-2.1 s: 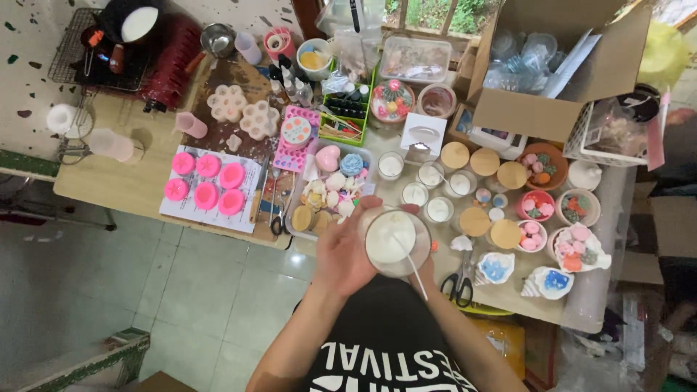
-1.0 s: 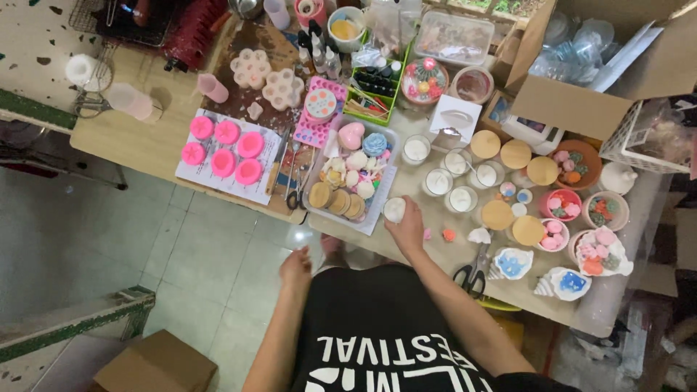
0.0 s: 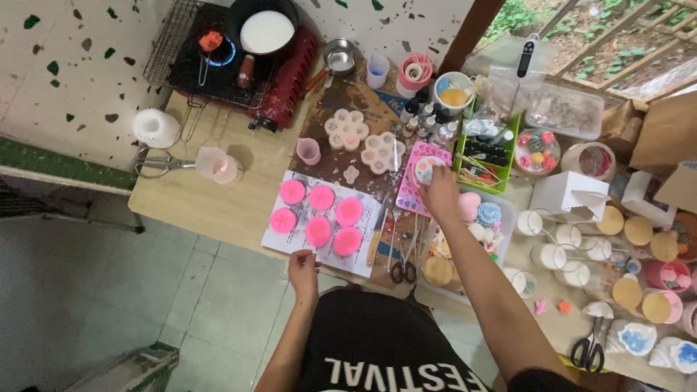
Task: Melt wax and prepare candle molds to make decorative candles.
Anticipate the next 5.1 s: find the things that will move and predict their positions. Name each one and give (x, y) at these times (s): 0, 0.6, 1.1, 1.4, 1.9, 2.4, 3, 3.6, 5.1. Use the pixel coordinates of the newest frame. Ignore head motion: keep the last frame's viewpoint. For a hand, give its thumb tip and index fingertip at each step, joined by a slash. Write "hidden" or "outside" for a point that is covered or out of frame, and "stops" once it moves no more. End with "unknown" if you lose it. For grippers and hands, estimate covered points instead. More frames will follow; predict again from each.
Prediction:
round grey silicone flower mold: (429, 170) (427, 173) (382, 214) (387, 236) (398, 265) (402, 276) (406, 280) (417, 290) (410, 268)
small peach wax flower: hidden hidden (390, 226) (396, 258) (410, 298) (410, 313) (429, 306) (439, 321) (422, 260)
left hand: (312, 255)/(310, 252) (335, 238)/(339, 234) (376, 212)/(381, 203) (379, 237)/(388, 225) (393, 265)/(403, 254) (401, 279)/(411, 258) (417, 316)/(422, 266) (422, 319)/(443, 280) (416, 255)/(427, 255)
right hand: (420, 184)/(434, 166) (413, 185)/(434, 152) (371, 246)/(406, 199) (415, 256)/(433, 228) (435, 294)/(473, 260) (439, 313)/(472, 280) (449, 303)/(440, 285) (459, 321)/(441, 293) (496, 326)/(495, 312)

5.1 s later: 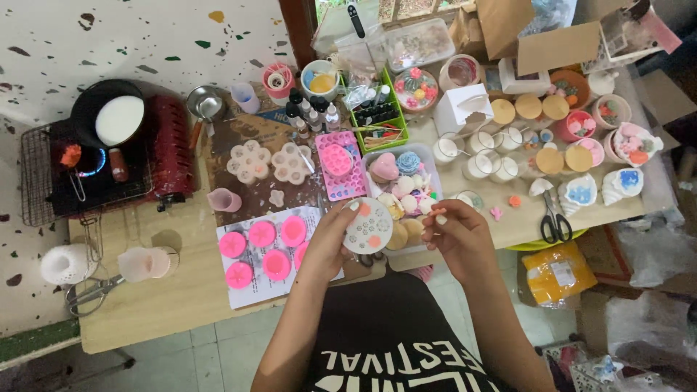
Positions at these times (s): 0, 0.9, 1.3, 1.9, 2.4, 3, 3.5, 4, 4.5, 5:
round grey silicone flower mold: (366, 225) (364, 225) (368, 229) (372, 230) (377, 241) (370, 238) (372, 273) (363, 278) (356, 257) (286, 167)
small peach wax flower: (364, 209) (360, 212) (369, 215) (374, 218) (384, 227) (382, 224) (388, 264) (380, 272) (379, 246) hidden
left hand: (354, 208)/(366, 203) (349, 212)/(356, 212) (355, 214)/(359, 222) (358, 214)/(367, 218) (378, 241)/(382, 223) (371, 231)/(377, 203) (378, 249)/(388, 237) (375, 259)/(391, 253) (365, 244)/(376, 239) (286, 175)/(283, 173)
right hand: (444, 218)/(438, 208) (425, 230)/(404, 219) (389, 222)/(378, 229) (395, 218)/(392, 232) (401, 220)/(394, 225) (397, 231)/(390, 231) (396, 275)/(382, 248) (386, 286)/(376, 265) (377, 259)/(377, 250) (453, 203)/(447, 199)

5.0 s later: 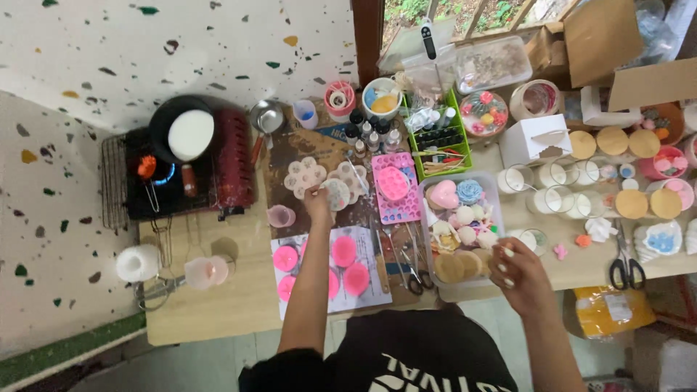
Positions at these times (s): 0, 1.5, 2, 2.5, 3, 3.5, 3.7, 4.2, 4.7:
round grey silicone flower mold: (334, 195) (330, 165) stops
small peach wax flower: hidden outside outside outside (694, 242) (683, 243) hidden hidden hidden
left hand: (327, 188)/(324, 185) (381, 284)/(378, 281) (443, 288)/(440, 287) (469, 276)/(464, 272) (545, 274)/(536, 268) (516, 314)/(483, 308) (515, 318)/(479, 315) (507, 322)/(476, 317) (432, 347)/(445, 348)
right hand: (509, 255)/(503, 249) outside outside outside (586, 252)/(582, 248) (584, 250)/(585, 256) (585, 259)/(591, 254) (583, 258)/(587, 252) (570, 238)/(569, 235)

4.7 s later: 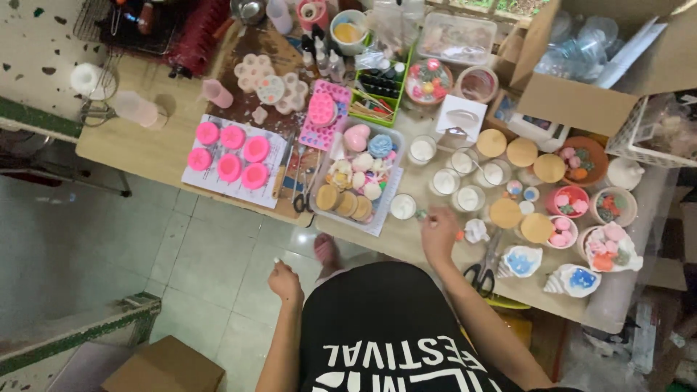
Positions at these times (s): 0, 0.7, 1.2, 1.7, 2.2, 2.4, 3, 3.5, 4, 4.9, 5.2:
small metal measuring cup of orange wax: hidden outside outside outside outside outside outside outside outside (152, 20) (193, 46)
left hand: (281, 257)/(292, 265) (108, 227)/(155, 201) (100, 170)/(139, 148) (208, 114)/(210, 98) (146, 103)/(148, 108) (102, 97)/(106, 99) (60, 83)/(67, 84) (46, 88)/(55, 86) (43, 96)/(49, 95) (73, 90)/(79, 87) (85, 92)/(90, 89)

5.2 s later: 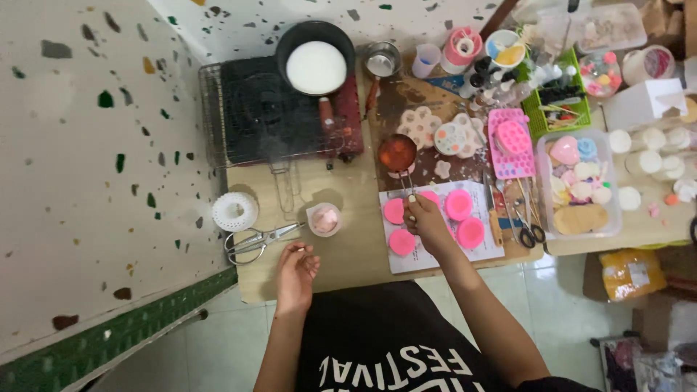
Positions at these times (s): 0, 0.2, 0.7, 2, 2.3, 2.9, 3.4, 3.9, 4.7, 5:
small metal measuring cup of orange wax: (397, 154) (432, 162) (471, 173) (468, 171) (467, 172) (468, 172) (500, 176) (501, 172) (489, 170) (489, 170)
left hand: (302, 252)/(301, 245) (308, 250)/(308, 244) (320, 251)/(321, 245) (319, 255)/(320, 250) stops
right hand: (410, 199)/(406, 208) (438, 206)/(432, 214) (468, 210)/(459, 216) (469, 205)/(462, 211) (469, 205)/(464, 210) (469, 206)/(463, 211) (497, 217)/(500, 221) (500, 213)/(500, 216) (490, 210)/(489, 213) (490, 211)/(489, 213)

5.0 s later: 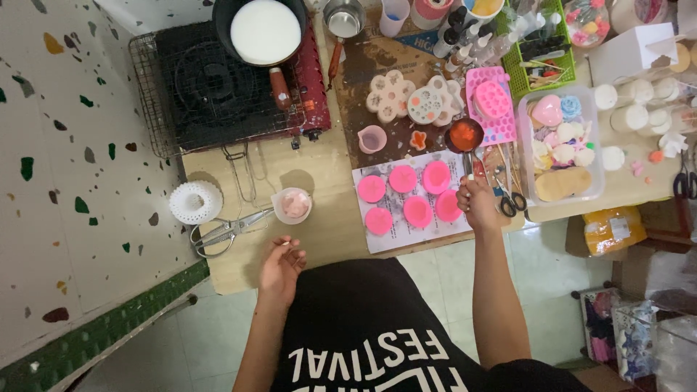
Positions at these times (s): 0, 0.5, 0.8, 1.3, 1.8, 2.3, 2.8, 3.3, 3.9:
small metal measuring cup of orange wax: (464, 136) (468, 135) (466, 136) (452, 139) (423, 144) (451, 134) (444, 134) (441, 134) (492, 122)
left hand: (286, 246)/(286, 241) (286, 246)/(287, 240) (291, 244)/(291, 238) (323, 228)/(329, 221) (393, 214)/(399, 209) (342, 238)/(353, 231) (307, 243)/(318, 231) (304, 246)/(315, 234) (302, 245)/(313, 233)
right hand: (465, 181)/(464, 183) (466, 180)/(465, 182) (463, 181)/(463, 184) (451, 187)/(450, 187) (426, 189)/(419, 196) (448, 177)/(442, 179) (445, 174)/(437, 179) (444, 171)/(439, 177) (491, 171)/(492, 174)

